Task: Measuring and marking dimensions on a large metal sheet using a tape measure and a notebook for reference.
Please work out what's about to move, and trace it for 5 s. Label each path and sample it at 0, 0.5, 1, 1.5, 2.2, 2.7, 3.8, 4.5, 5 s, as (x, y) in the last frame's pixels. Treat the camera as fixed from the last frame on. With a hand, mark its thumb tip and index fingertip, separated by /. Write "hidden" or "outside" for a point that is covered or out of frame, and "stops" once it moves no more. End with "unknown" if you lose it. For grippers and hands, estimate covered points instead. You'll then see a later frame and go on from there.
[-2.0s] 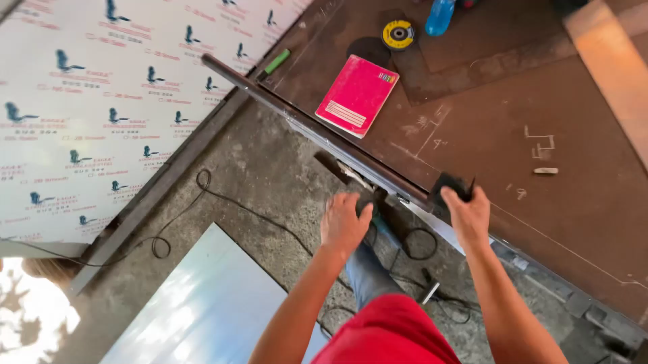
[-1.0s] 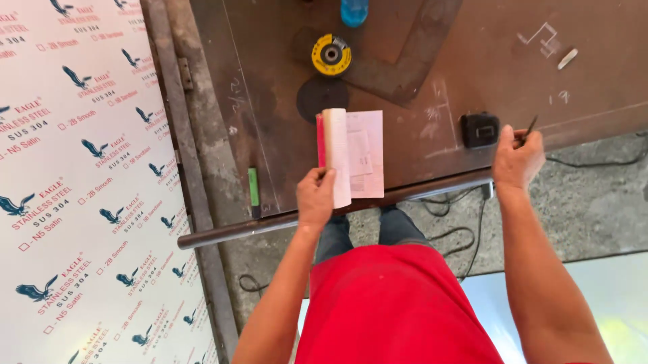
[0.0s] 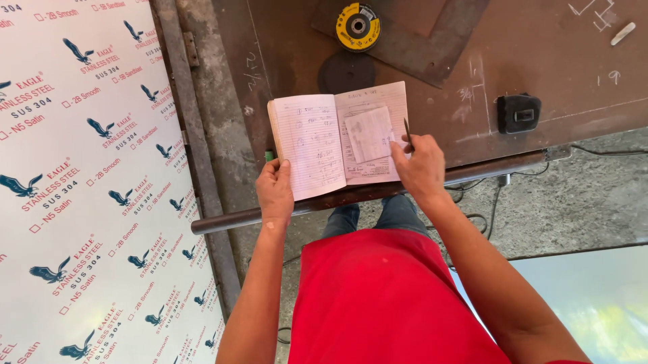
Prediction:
thin metal scriber: (407, 130) (403, 135) (395, 133) (339, 142) (368, 153) (363, 153) (382, 144) stops
bunch of loose paper slips: (368, 136) (364, 138) (355, 136) (307, 156) (306, 159) stops
left hand: (286, 162)/(289, 161) (285, 163)/(287, 162) (285, 164)/(288, 163) (276, 159)/(290, 164) (300, 163)/(290, 164) stops
right hand: (393, 145)/(405, 140) (379, 148)/(394, 150) (367, 145)/(382, 148) (330, 162)/(334, 159) (371, 164)/(371, 135) (359, 171)/(365, 129) (374, 155)/(381, 130) stops

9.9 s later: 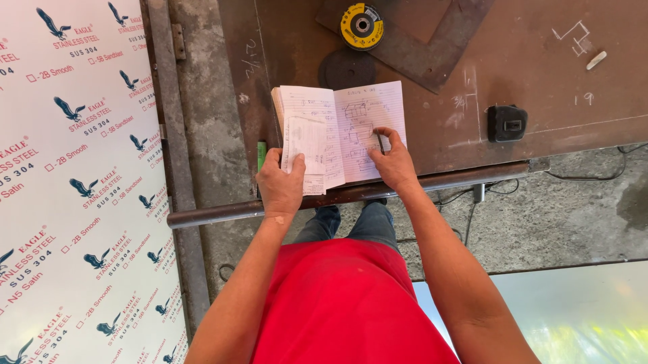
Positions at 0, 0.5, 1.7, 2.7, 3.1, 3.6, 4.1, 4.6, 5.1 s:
red notebook: (339, 136) (338, 136) (338, 135) (343, 136) (371, 130) (377, 130) (386, 128) (386, 128) hidden
black tape measure with yellow blade: (507, 123) (507, 123) (507, 123) (507, 123) (507, 123) (502, 119) (463, 186) (473, 289) outside
bunch of loose paper slips: (306, 152) (305, 151) (305, 151) (316, 149) (366, 144) (419, 139) (419, 139) (419, 139) hidden
left hand: (300, 156)/(290, 156) (299, 156)/(289, 156) (300, 155)/(289, 155) (315, 151)/(299, 150) (367, 144)/(343, 133) (432, 173)/(415, 161) (460, 181)/(457, 173) (476, 314)/(484, 282) outside
right hand: (370, 152)/(377, 131) (371, 152)/(377, 132) (370, 151)/(377, 130) (370, 154)/(374, 139) (496, 135)/(504, 125) (483, 131)/(522, 116) (455, 200)/(479, 194) (478, 282)/(463, 277) outside/(538, 363)

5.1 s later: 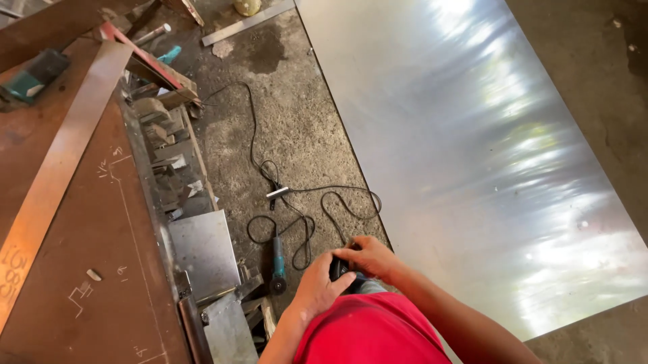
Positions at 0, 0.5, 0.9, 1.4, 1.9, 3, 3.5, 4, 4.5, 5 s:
black tape measure with yellow blade: (341, 270) (310, 199) (259, 117) (268, 49) outside outside outside outside outside outside
thin metal scriber: hidden hidden (368, 82) (318, 52) outside outside (383, 21) outside outside outside
left hand: (351, 276)/(337, 259) (320, 202)/(322, 194) (269, 123)/(269, 125) (276, 48)/(277, 58) outside outside outside outside stops
right hand: (338, 251)/(344, 256) (365, 182)/(373, 184) (357, 88)/(355, 97) (308, 55)/(309, 63) outside/(326, 6) outside (381, 17)/(374, 24) outside outside outside

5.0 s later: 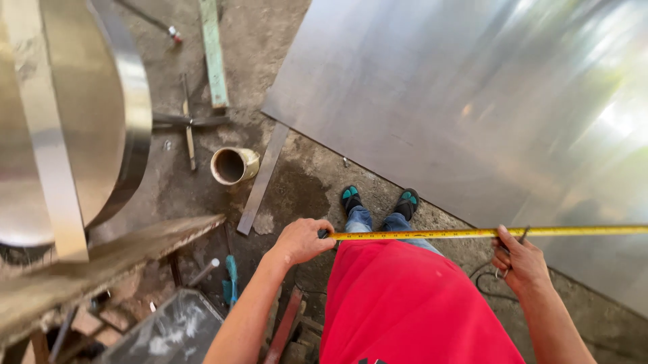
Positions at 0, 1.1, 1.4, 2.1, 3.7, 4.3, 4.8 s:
black tape measure with yellow blade: (323, 235) (312, 212) (317, 223) (331, 230) (521, 214) outside outside
thin metal scriber: (523, 236) (510, 246) (510, 272) (511, 316) hidden outside outside
left hand: (332, 242)/(331, 233) (307, 218)/(305, 211) (318, 229)/(318, 224) (329, 208)/(331, 215) (501, 203)/(510, 206) outside outside
right hand: (504, 228)/(501, 236) (494, 235)/(488, 249) (497, 235)/(488, 245) (494, 307)/(489, 313) unknown

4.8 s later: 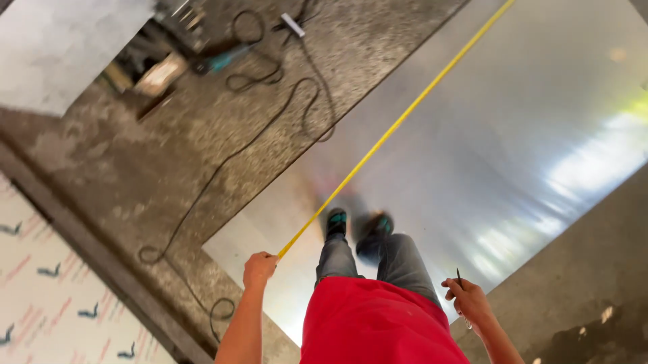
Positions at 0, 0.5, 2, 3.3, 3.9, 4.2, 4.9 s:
black tape measure with yellow blade: (265, 265) (220, 332) (206, 270) (209, 263) stops
thin metal scriber: (459, 277) hidden (267, 240) (240, 246) (234, 251) stops
left hand: (277, 258)/(274, 259) (228, 324)/(226, 323) (211, 266)/(208, 268) (218, 257)/(207, 259) stops
right hand: (451, 280)/(444, 287) outside/(370, 358) (268, 245)/(266, 239) (240, 248)/(236, 243) (233, 252)/(230, 247) stops

